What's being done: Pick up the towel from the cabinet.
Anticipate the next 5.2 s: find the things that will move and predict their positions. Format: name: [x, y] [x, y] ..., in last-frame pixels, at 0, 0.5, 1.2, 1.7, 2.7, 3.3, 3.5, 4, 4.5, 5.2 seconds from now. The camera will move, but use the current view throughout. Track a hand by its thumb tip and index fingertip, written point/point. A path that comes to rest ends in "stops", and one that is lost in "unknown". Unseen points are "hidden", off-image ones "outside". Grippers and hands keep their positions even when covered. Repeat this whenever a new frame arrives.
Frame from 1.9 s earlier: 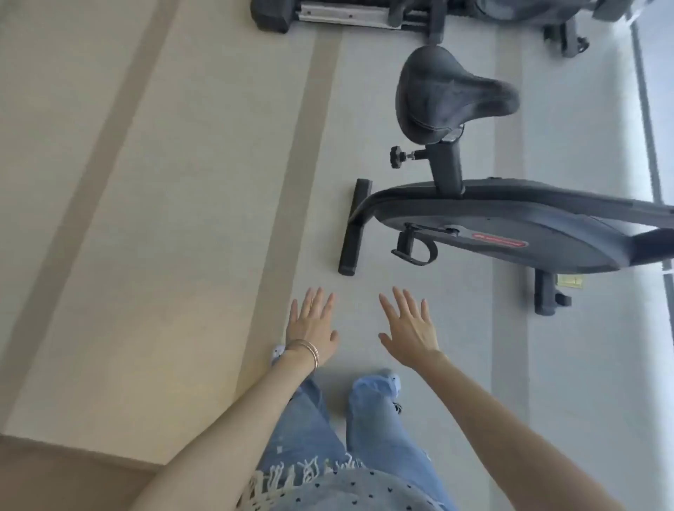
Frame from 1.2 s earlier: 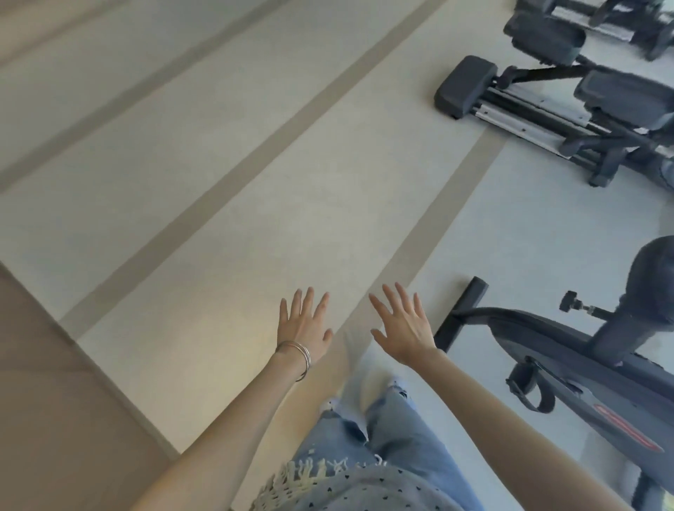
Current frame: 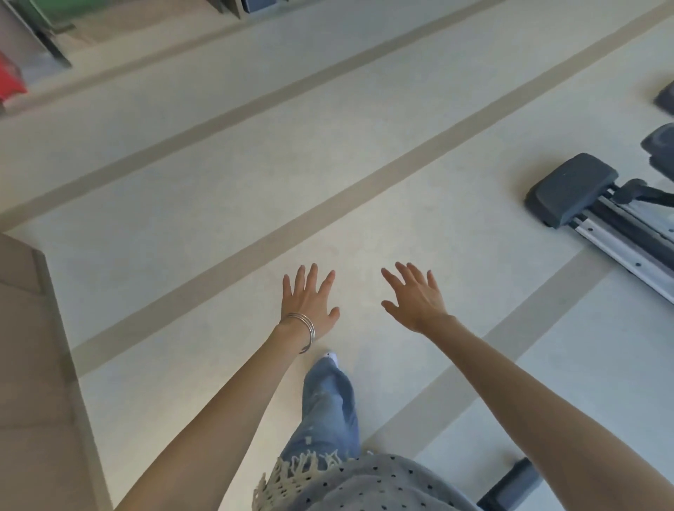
left hand: [336, 303]/[330, 267] [328, 198]/[327, 169] [363, 103]/[360, 85] [345, 53]/[345, 40] outside outside outside outside outside outside
right hand: [383, 298]/[385, 264] [363, 194]/[370, 168] [393, 100]/[396, 87] [372, 52]/[376, 44] outside outside outside outside outside outside

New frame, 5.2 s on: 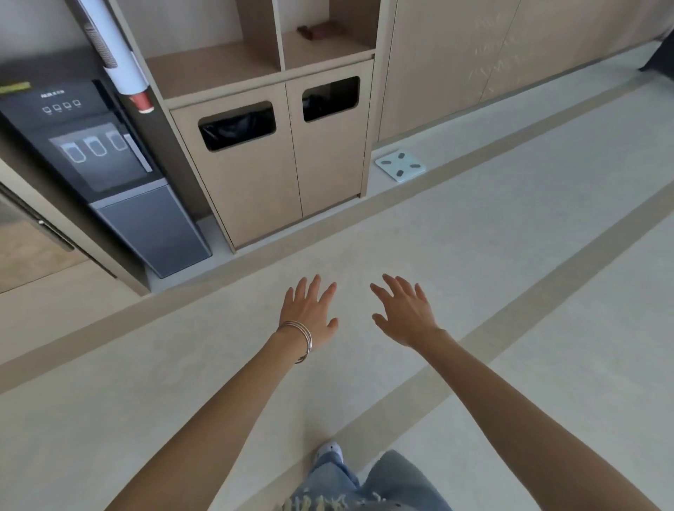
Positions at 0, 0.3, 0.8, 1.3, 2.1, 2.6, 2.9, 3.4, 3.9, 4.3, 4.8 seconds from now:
left hand: [336, 314]/[333, 277] [333, 273]/[328, 245] [363, 187]/[353, 165] [350, 141]/[343, 124] [349, 91]/[343, 77] [345, 67]/[334, 55] [341, 56]/[332, 43] [333, 50]/[325, 38] [328, 50]/[317, 40] [325, 54]/[315, 43] [323, 56]/[314, 45]
right hand: [373, 311]/[374, 279] [373, 264]/[371, 240] [388, 175]/[382, 157] [378, 137]/[374, 123] [368, 84]/[363, 73] [368, 63]/[362, 54] [359, 54]/[352, 45] [343, 45]/[336, 36] [328, 38]/[323, 31] [328, 39]/[321, 37] [337, 44]/[328, 43]

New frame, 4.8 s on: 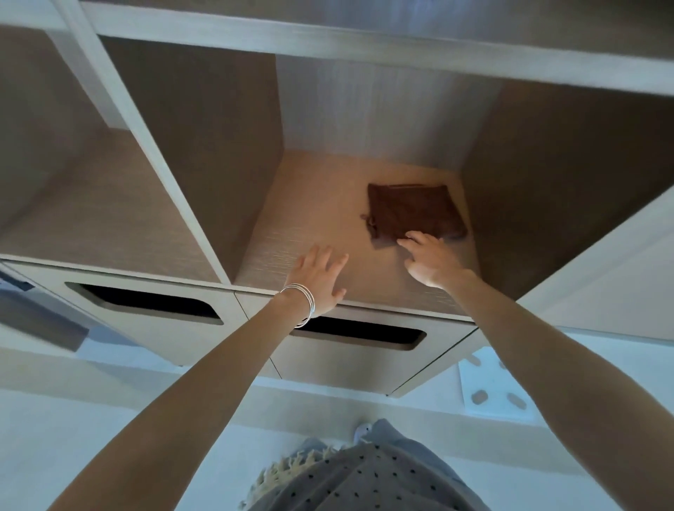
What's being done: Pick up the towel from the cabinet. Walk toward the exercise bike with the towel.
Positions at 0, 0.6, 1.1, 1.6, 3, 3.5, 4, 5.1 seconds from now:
dark brown towel: [414, 213] [394, 254] [389, 262] [386, 269] [382, 272] [378, 274] [351, 290] outside
left hand: [343, 286]/[344, 249] [327, 317]/[335, 278] [327, 306]/[333, 266] [351, 301]/[353, 262] [363, 310]/[365, 286] [347, 321]/[337, 294] [303, 357]/[288, 329] outside
right hand: [409, 258]/[398, 239] [385, 322]/[380, 284] [398, 302]/[391, 268] [394, 298]/[394, 270] [399, 310]/[396, 279] [367, 327]/[348, 291] [336, 319]/[318, 304] outside

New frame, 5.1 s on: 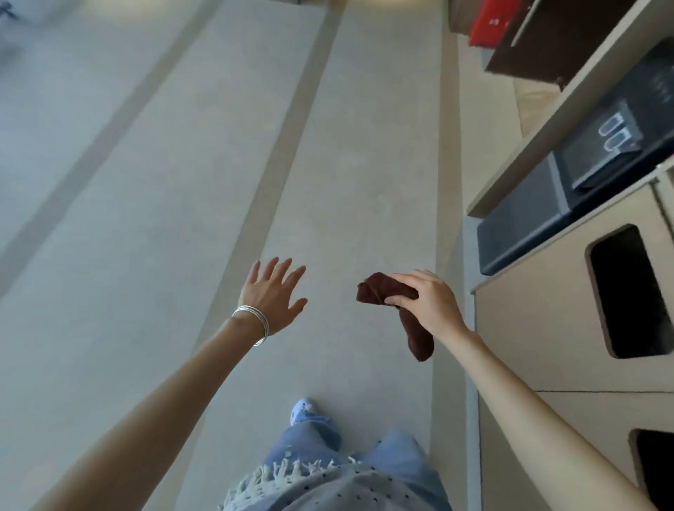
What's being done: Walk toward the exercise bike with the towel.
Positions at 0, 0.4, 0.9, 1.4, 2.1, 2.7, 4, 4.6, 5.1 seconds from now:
dark brown towel: [400, 301] [301, 255] [239, 155] [188, 117] [84, 52] outside outside outside outside
left hand: [306, 295]/[302, 260] [211, 291]/[195, 262] [174, 192]/[151, 173] [127, 149]/[103, 131] [24, 81]/[4, 68] [9, 6]/outside outside outside outside
right hand: [384, 299]/[387, 278] [290, 257]/[285, 240] [228, 157]/[219, 146] [177, 119]/[167, 110] [74, 54]/[65, 46] outside outside outside outside

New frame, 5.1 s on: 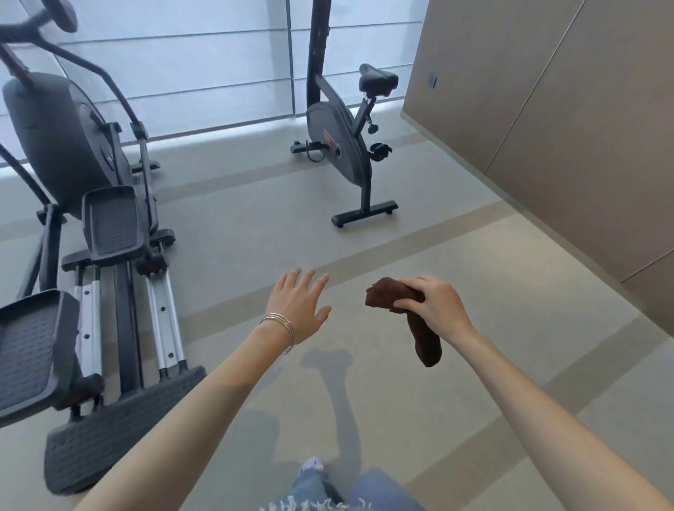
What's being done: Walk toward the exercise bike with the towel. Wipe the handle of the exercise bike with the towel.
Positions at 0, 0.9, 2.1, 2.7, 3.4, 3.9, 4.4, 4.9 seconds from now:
dark brown towel: [405, 306] [385, 144] [329, 18] outside outside outside stops
left hand: [329, 302]/[324, 268] [337, 155]/[332, 138] [297, 29]/[297, 14] outside outside outside stops
right hand: [395, 302]/[393, 283] [379, 141]/[375, 132] [325, 15]/[325, 7] outside outside outside outside outside

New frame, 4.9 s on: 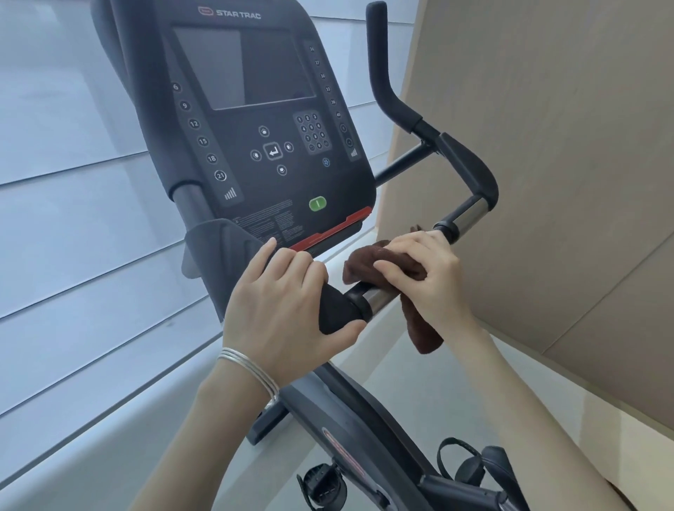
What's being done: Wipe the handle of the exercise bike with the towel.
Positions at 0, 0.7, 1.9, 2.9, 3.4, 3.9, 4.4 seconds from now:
dark brown towel: [392, 275] [386, 285] [425, 305] [397, 275] [388, 284] [390, 276] [374, 287]
left hand: [361, 315]/[314, 294] [360, 317]/[311, 295] [363, 322]/[314, 291] [361, 322]/[312, 293] [322, 300]/[293, 278] [322, 302]/[296, 281] [270, 276]/[270, 266]
right hand: [378, 256]/[382, 252] [376, 269]/[378, 258] [407, 282]/[418, 275] [377, 249]/[383, 237] [368, 259]/[376, 247] [363, 264]/[374, 252] [353, 268]/[356, 261]

